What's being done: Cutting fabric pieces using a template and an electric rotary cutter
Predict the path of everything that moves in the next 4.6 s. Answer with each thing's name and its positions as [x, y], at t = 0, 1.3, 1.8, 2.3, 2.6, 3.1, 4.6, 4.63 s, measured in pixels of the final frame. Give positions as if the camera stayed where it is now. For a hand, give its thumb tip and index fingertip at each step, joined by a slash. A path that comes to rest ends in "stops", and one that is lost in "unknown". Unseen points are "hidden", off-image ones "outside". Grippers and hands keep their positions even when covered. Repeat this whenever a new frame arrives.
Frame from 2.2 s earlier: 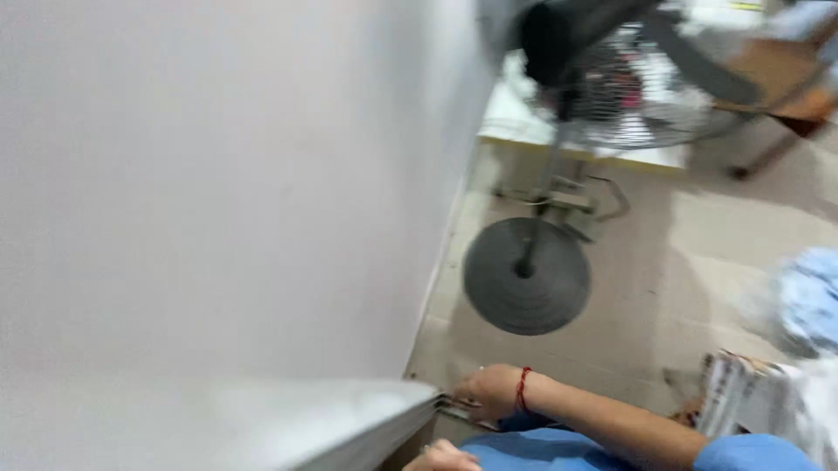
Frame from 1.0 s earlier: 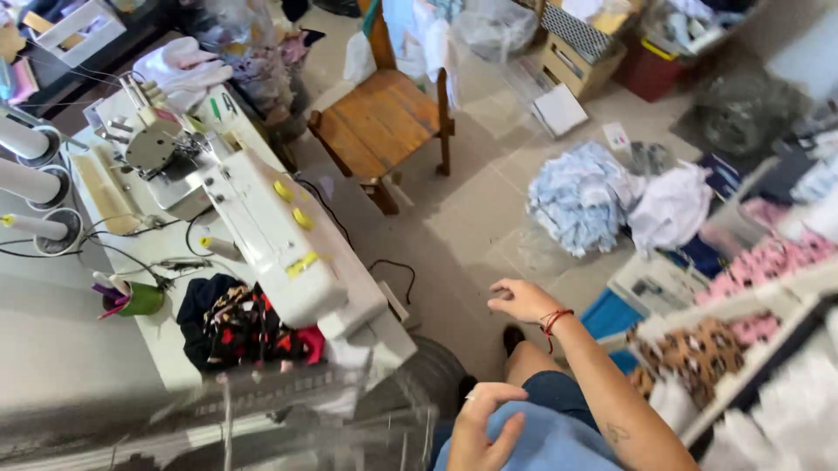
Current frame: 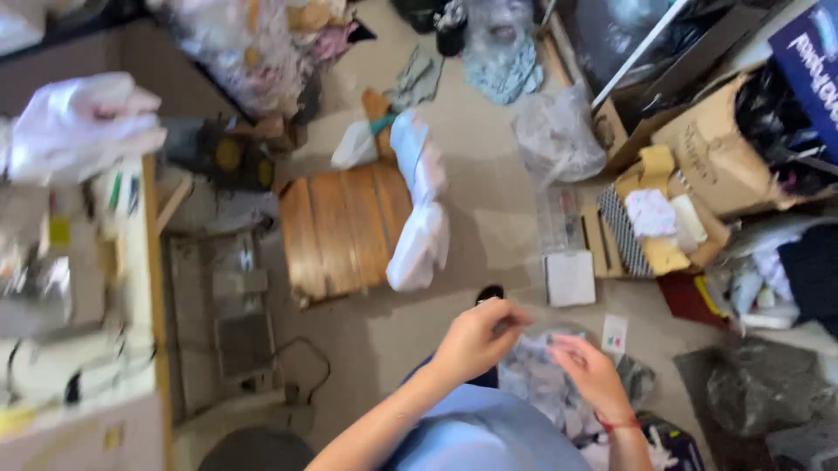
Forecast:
leopard-print fabric scrap: hidden [299, 31] [299, 31] [299, 31] [293, 22] outside outside outside
left hand: [510, 330]/[525, 323] outside outside [307, 20]/[305, 30] [302, 11]/[304, 17] [307, 9]/[306, 19] outside outside
right hand: [553, 353]/[549, 339] outside outside outside outside outside outside outside

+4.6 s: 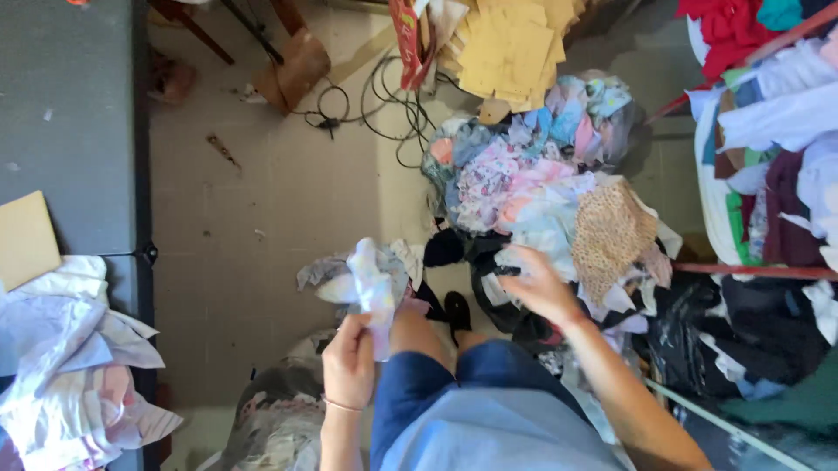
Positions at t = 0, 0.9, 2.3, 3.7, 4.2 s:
white fabric with pastel animal print: [373, 294] [204, 75] outside outside [102, 76]
left hand: [363, 334]/[373, 325] [87, 89]/[103, 90] outside outside [47, 213]/[63, 221]
right hand: [503, 281]/[508, 248] outside outside outside outside

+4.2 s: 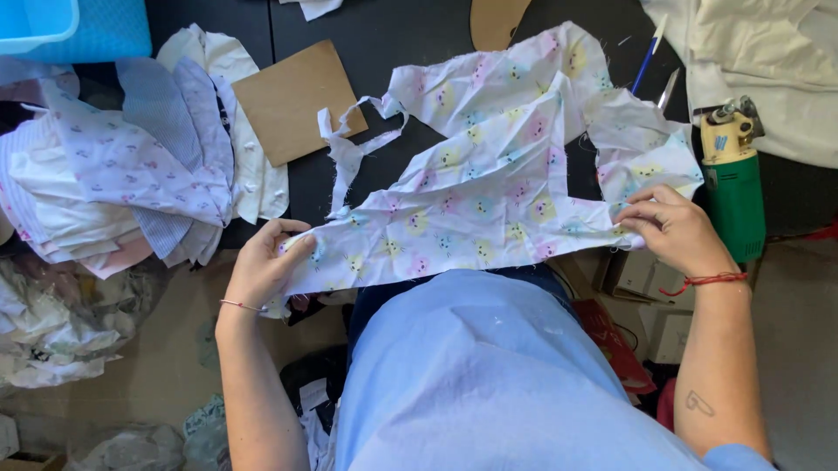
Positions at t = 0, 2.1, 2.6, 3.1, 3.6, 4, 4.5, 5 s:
white fabric with pastel animal print: [504, 190] [516, 130] [493, 163] [501, 164] [523, 144] [522, 146] [518, 127] [505, 131]
left hand: [313, 239]/[310, 236] [146, 228]/[148, 213] [324, 228]/[345, 230] [397, 174]/[411, 158] [467, 66]/[469, 66] [495, 78]/[482, 64] [465, 85]/[463, 24] [463, 156]/[446, 107]
right hand: [625, 223]/[618, 223] outside [650, 206]/[615, 204] [563, 142]/[569, 131] [575, 107]/[567, 99] [574, 90]/[568, 73] [574, 88]/[569, 58] [526, 139]/[556, 94]

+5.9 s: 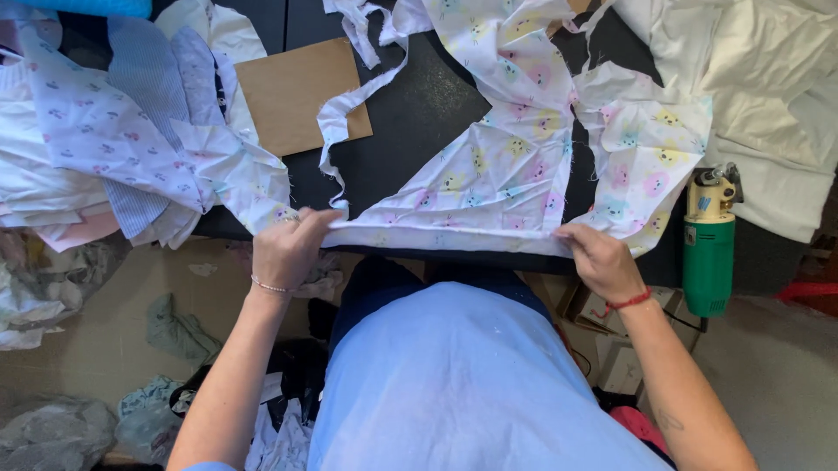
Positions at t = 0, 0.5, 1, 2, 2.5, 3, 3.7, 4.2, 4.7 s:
white fabric with pastel animal print: [504, 177] [494, 159] [515, 147] [475, 169] [519, 155] [519, 155] [519, 155] [518, 140] [497, 143]
curved cardboard template with black squirrel mark: [574, 8] [574, 8] [574, 8] [574, 8] [574, 8] [679, 25] [478, 185] [470, 191] [464, 193]
left hand: [329, 219]/[338, 213] [339, 153]/[334, 151] [481, 209]/[481, 163] [269, 120]/[240, 92] [443, 223]/[458, 223] [440, 210]/[452, 199] [394, 198]/[406, 178] [387, 206]/[386, 189] [325, 210]/[330, 215]
right hand: [563, 236]/[553, 235] [551, 178]/[572, 174] [523, 211]/[533, 187] [510, 203]/[514, 176] [617, 20]/outside [654, 109]/[664, 110] [462, 227]/[460, 205] [470, 229]/[459, 212] [466, 230]/[456, 215]

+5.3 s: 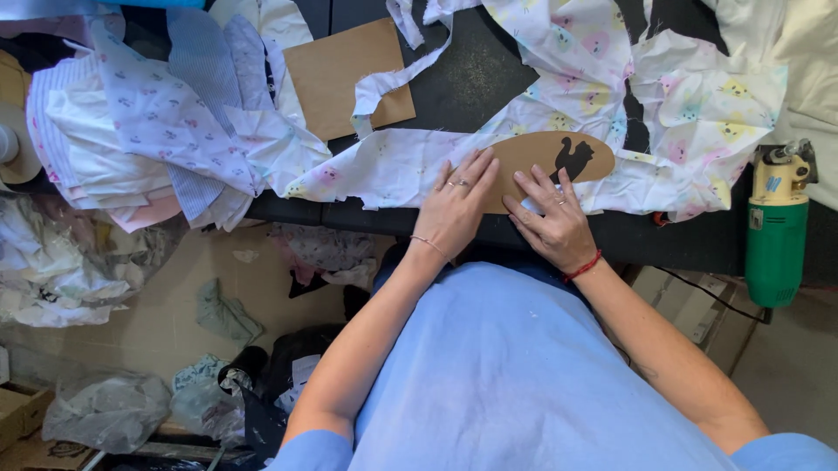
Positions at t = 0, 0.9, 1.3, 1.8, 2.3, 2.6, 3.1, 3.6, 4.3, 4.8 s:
white fabric with pastel animal print: [557, 113] [557, 113] [557, 113] [558, 114] [568, 110] [572, 109] [570, 86] [570, 95] stops
curved cardboard template with black squirrel mark: [521, 167] [511, 169] [509, 174] [523, 173] [594, 142] stops
left hand: [481, 191]/[495, 162] [429, 199]/[434, 174] [423, 197]/[432, 178] [435, 192]/[420, 195] [403, 155]/[396, 138] [392, 158]/[381, 149] [390, 130]/[377, 122] [462, 177]/[455, 137] stops
right hand: [509, 213]/[500, 199] [507, 214]/[496, 200] [510, 215]/[502, 193] [511, 215]/[497, 190] [617, 163]/[617, 148] [644, 170]/[650, 161] [634, 124]/[640, 113] [620, 199]/[621, 219] [597, 184]/[613, 177] [608, 191]/[630, 193]

